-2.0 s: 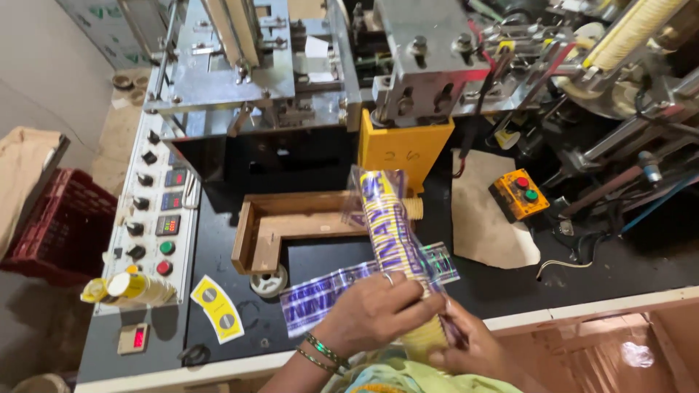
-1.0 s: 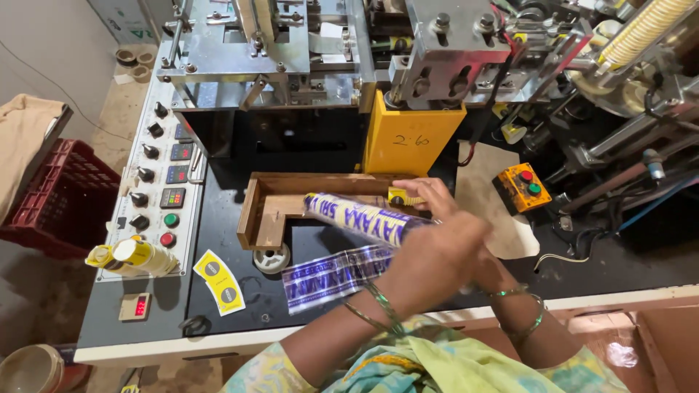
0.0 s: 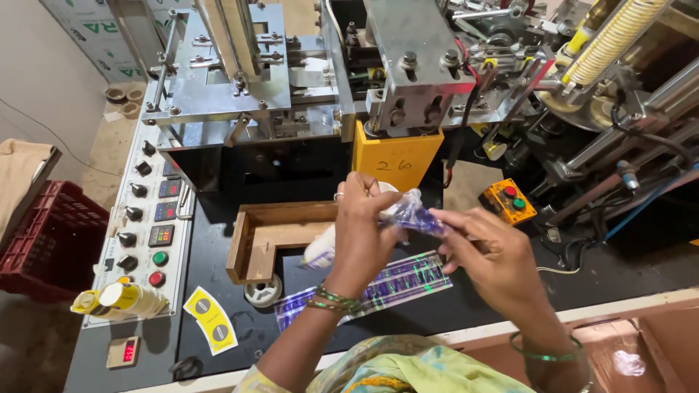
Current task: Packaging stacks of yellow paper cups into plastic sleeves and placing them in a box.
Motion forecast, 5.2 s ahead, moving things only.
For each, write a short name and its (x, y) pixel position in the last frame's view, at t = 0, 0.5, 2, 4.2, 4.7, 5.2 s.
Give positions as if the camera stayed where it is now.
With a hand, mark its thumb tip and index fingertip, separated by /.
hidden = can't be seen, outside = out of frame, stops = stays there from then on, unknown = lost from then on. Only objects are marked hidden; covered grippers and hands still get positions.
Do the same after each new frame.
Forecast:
yellow cup stack in printed sleeve: (347, 231) (492, 285) (393, 290) hidden hidden hidden
long stack of yellow cups: (607, 39) (607, 39) (607, 39) outside outside (634, 54)
left hand: (400, 225)/(401, 195) (397, 204)/(408, 201) (388, 257)/(389, 247) unknown
right hand: (446, 234)/(433, 212) (424, 212)/(413, 205) (407, 225)/(405, 220) (615, 41)/outside outside (572, 99)/(626, 60)

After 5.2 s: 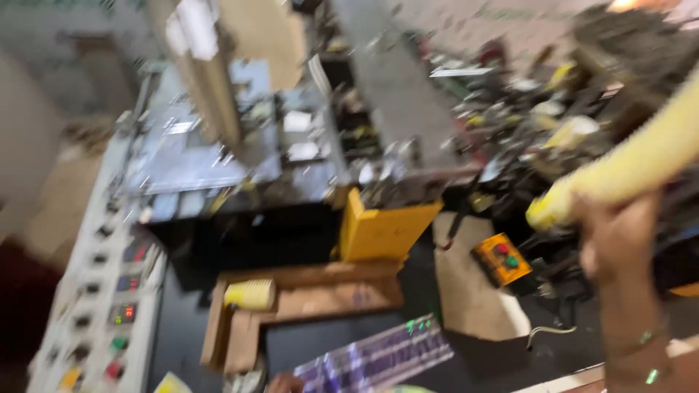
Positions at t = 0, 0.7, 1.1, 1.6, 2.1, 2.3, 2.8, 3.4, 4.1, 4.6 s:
long stack of yellow cups: (633, 164) (329, 303) (318, 304) (310, 300) (296, 306) stops
purple printed plastic sleeve: hidden hidden hidden hidden (357, 368) (363, 375) outside (362, 392) outside outside
right hand: (575, 202)/(626, 169) (306, 333)/(309, 323) (400, 298)/(395, 278) (369, 306)/(369, 280) (397, 307)/(402, 286) (415, 363)/(416, 349) (414, 387)/(418, 374) (436, 347)/(432, 338) (443, 367)/(451, 361) outside/(364, 392)

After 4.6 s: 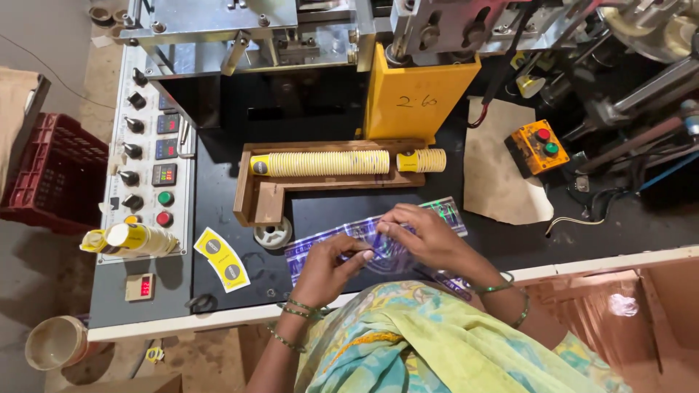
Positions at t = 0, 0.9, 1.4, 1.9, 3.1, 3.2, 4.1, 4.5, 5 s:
long stack of yellow cups: (320, 164) (320, 164) (320, 164) (320, 164) (347, 182) (354, 186) (405, 231) (415, 237) (415, 234)
purple printed plastic sleeve: (391, 253) (387, 267) (400, 256) (395, 258) (327, 215) (328, 221) (349, 266) (353, 277) (359, 274)
left hand: (370, 257)/(368, 248) (382, 257)/(379, 258) (386, 252)/(367, 260) (394, 232)/(391, 224) (294, 193)/(290, 189) (303, 198)/(301, 193) (345, 258)/(339, 254) (350, 267)/(344, 261) (351, 271)/(348, 262)
right hand: (384, 230)/(382, 227) (380, 242)/(385, 238) (391, 232)/(399, 224) (403, 231)/(408, 233) (396, 184)/(408, 166) (401, 195)/(403, 167) (450, 252)/(440, 223) (462, 252)/(443, 224) (464, 245)/(447, 221)

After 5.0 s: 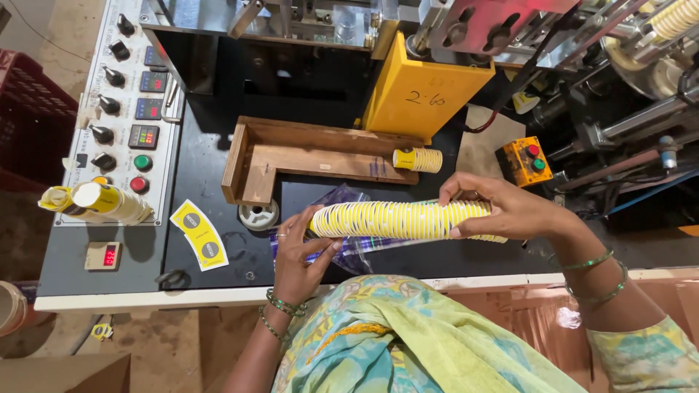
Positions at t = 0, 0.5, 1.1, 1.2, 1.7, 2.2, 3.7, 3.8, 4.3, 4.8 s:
long stack of yellow cups: (406, 219) (412, 217) (411, 213) (419, 215) (426, 215) (424, 217) (408, 235) (401, 220) (418, 225) (439, 230)
purple printed plastic sleeve: (347, 251) (349, 248) (352, 255) (353, 255) (354, 253) (352, 252) (436, 89) (425, 83) (430, 158) (435, 225)
left hand: (338, 248)/(336, 239) (334, 249)/(333, 239) (333, 254)/(333, 242) (335, 254)/(335, 241) (338, 254)/(338, 242) (330, 247)/(329, 238) (430, 81)/(437, 66) (433, 113)/(449, 93) unknown
right hand: (458, 233)/(444, 207) (477, 233)/(444, 198) (517, 219)/(489, 187) (488, 229)/(474, 195) (499, 234)/(472, 180) (495, 225)/(468, 184) (392, 176)/(411, 113) (389, 182)/(414, 118) unknown

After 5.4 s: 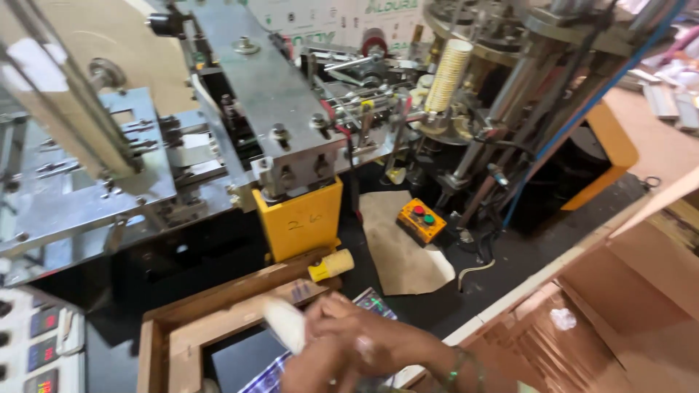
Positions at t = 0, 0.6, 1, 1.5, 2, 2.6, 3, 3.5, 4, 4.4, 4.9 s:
long stack of yellow cups: (300, 333) (289, 321) (335, 337) (322, 288) (297, 356) (307, 363) (332, 383) (325, 383) (301, 390) (283, 383) outside
purple printed plastic sleeve: (300, 333) (293, 322) (332, 333) (320, 288) (297, 356) (307, 363) (332, 383) (325, 383) (301, 390) (284, 377) outside
left hand: (357, 354)/(353, 342) (301, 335)/(294, 284) (306, 321)/(299, 309) (287, 332)/(287, 323) (294, 350)/(288, 335) (308, 356)/(298, 343) (311, 362)/(301, 345) (274, 353)/(279, 349) (295, 366)/(293, 348) outside outside
right hand: (335, 351)/(310, 330) (324, 333)/(311, 320) (340, 281)/(329, 271) (307, 351)/(305, 340) (306, 309)/(299, 303) (321, 326)/(321, 300) (315, 336)/(311, 304) (309, 334)/(305, 319) (313, 318)/(334, 302) (320, 252)/(321, 243) (295, 269)/(292, 258)

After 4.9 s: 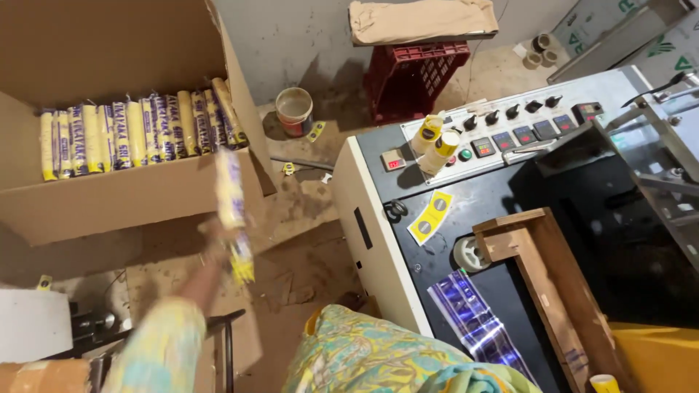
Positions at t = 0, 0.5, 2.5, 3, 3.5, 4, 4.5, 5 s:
left hand: (251, 223)/(230, 211) (359, 196)/(364, 191) unknown
right hand: (625, 346)/(637, 340) (607, 380)/(642, 391) unknown

